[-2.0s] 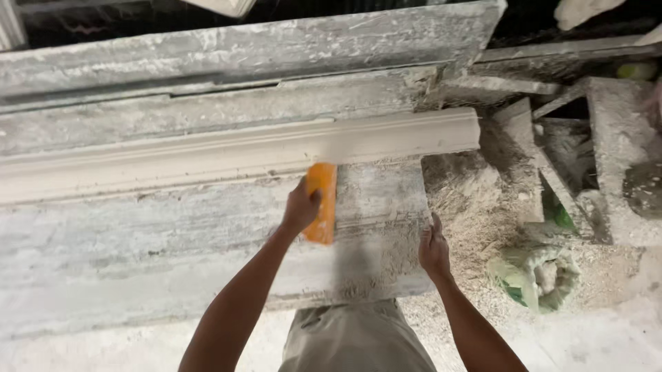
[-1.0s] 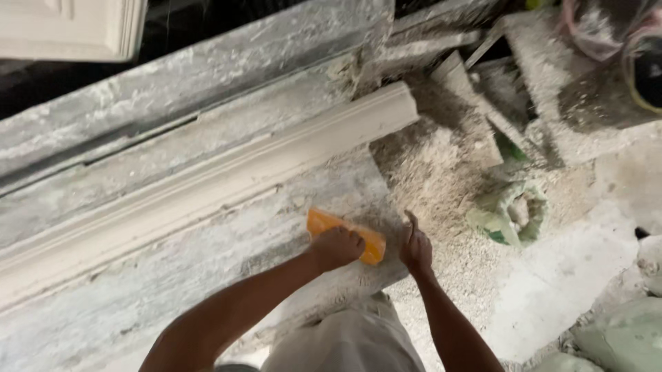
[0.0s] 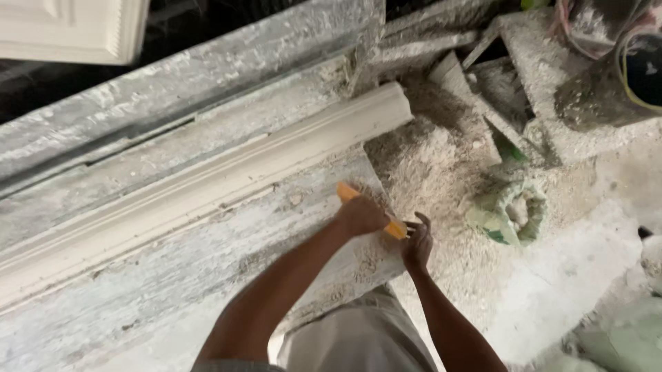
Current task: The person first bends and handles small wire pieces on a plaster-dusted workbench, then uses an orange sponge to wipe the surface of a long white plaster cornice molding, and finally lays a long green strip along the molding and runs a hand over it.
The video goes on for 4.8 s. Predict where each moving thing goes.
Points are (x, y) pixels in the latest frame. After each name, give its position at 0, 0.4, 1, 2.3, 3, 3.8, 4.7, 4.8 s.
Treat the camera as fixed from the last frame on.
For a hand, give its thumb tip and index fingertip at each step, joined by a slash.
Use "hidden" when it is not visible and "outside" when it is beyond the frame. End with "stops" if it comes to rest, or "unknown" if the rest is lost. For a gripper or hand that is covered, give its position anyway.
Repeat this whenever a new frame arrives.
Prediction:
orange plastic scraper: (370, 210) (252, 240) (328, 199) (378, 230) (336, 254) (260, 317) (253, 315) (332, 285)
left hand: (381, 222)/(381, 219) (258, 217)/(247, 203) (326, 183)/(316, 167) (376, 223)/(358, 214) (328, 246)/(324, 235) (248, 299)/(233, 283) (253, 290)/(245, 271) (329, 271)/(321, 251)
right hand: (420, 222)/(415, 212) (404, 215)/(402, 212) (407, 222)/(404, 216) (440, 201)/(447, 190) (470, 210)/(470, 213) (396, 256)/(390, 258) (421, 255)/(412, 254) (414, 258)/(407, 256)

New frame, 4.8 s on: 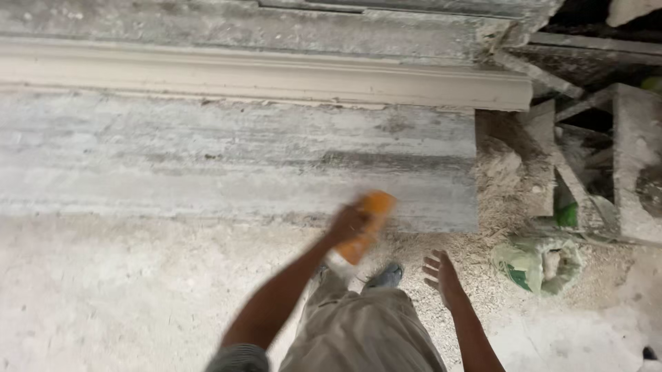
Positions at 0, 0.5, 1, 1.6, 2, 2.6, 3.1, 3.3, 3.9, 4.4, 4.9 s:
orange plastic scraper: (366, 226) (301, 212) (324, 202) (423, 194) (379, 195) (239, 253) (127, 248) (60, 242) outside outside outside
left hand: (371, 212)/(371, 194) (311, 197)/(307, 177) (326, 187)/(325, 179) (419, 170)/(405, 156) (375, 182)/(363, 174) (237, 262)/(230, 253) (108, 247)/(117, 244) (32, 244)/(37, 244) outside outside outside
right hand: (442, 248)/(431, 248) (453, 271)/(448, 266) (468, 249)/(457, 248) (494, 203)/(481, 199) (458, 155)/(456, 159) (287, 196)/(297, 201) (133, 191)/(137, 201) (70, 194)/(77, 207) outside/(12, 222) outside/(11, 217) outside

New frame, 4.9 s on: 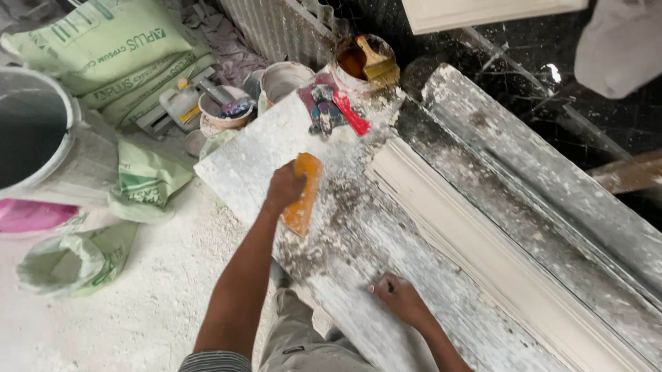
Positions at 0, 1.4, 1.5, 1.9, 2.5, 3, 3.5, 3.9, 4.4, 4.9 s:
orange plastic scraper: (302, 194) (288, 221) (304, 214) (237, 121) (242, 152) (269, 112) (310, 119) (307, 108) (295, 93) (295, 93)
long dark green cornice mold: (528, 212) (528, 212) (528, 212) (528, 212) (528, 212) (528, 212) (528, 212) (528, 212) (528, 212) (591, 335)
left hand: (307, 171)/(301, 162) (301, 217)/(301, 204) (306, 220)/(309, 205) (235, 133)/(234, 124) (233, 161)/(236, 158) (262, 108)/(257, 109) (304, 100)/(300, 101) (299, 99)/(289, 97) (371, 252)/(388, 239) (437, 175)/(447, 161)
right hand: (372, 287)/(385, 295) (326, 190)/(328, 193) (337, 198)/(339, 203) (318, 201)/(319, 202) (276, 151)/(273, 146) (327, 206)/(327, 201) (334, 223)/(332, 222) (333, 230)/(329, 239) (385, 237)/(366, 213) (432, 316)/(422, 316)

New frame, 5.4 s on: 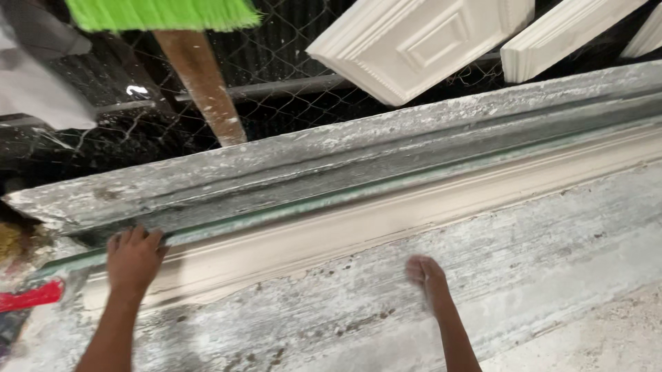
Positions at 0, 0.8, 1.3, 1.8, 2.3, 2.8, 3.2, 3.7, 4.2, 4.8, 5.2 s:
long dark green cornice mold: (362, 194) (473, 287) (453, 343) (439, 342) (420, 344) (421, 336) (400, 342) (391, 338) (401, 330) stops
left hand: (171, 244)/(164, 229) (207, 357)/(204, 353) outside outside outside outside outside outside outside outside (299, 289)/(291, 264)
right hand: (421, 254)/(410, 256) (487, 273)/(481, 273) (494, 326)/(478, 308) (447, 339)/(472, 343) (430, 344)/(457, 341) (435, 346)/(458, 338) (451, 333)/(476, 323) (461, 330)/(485, 322) (405, 354)/(407, 338) outside (346, 285)/(320, 275)

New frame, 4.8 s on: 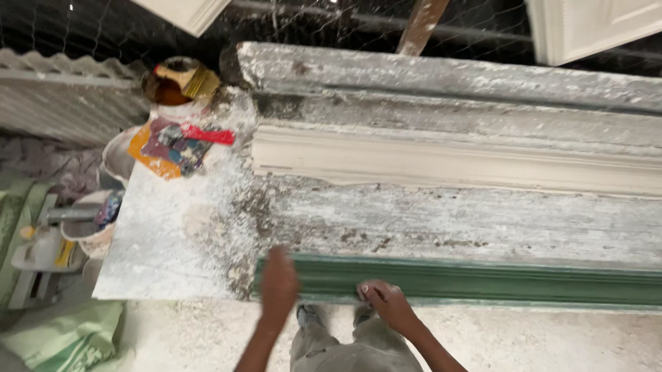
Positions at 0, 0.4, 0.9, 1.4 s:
long olive green cornice mold: (455, 119) (455, 119) (542, 131) (615, 126)
left hand: (285, 259)/(284, 252) (389, 210)/(385, 189) (358, 123)/(349, 112) (340, 174)/(341, 172)
right hand: (365, 290)/(363, 286) (443, 212)/(415, 202) (505, 232)/(492, 230) (574, 165)/(555, 176)

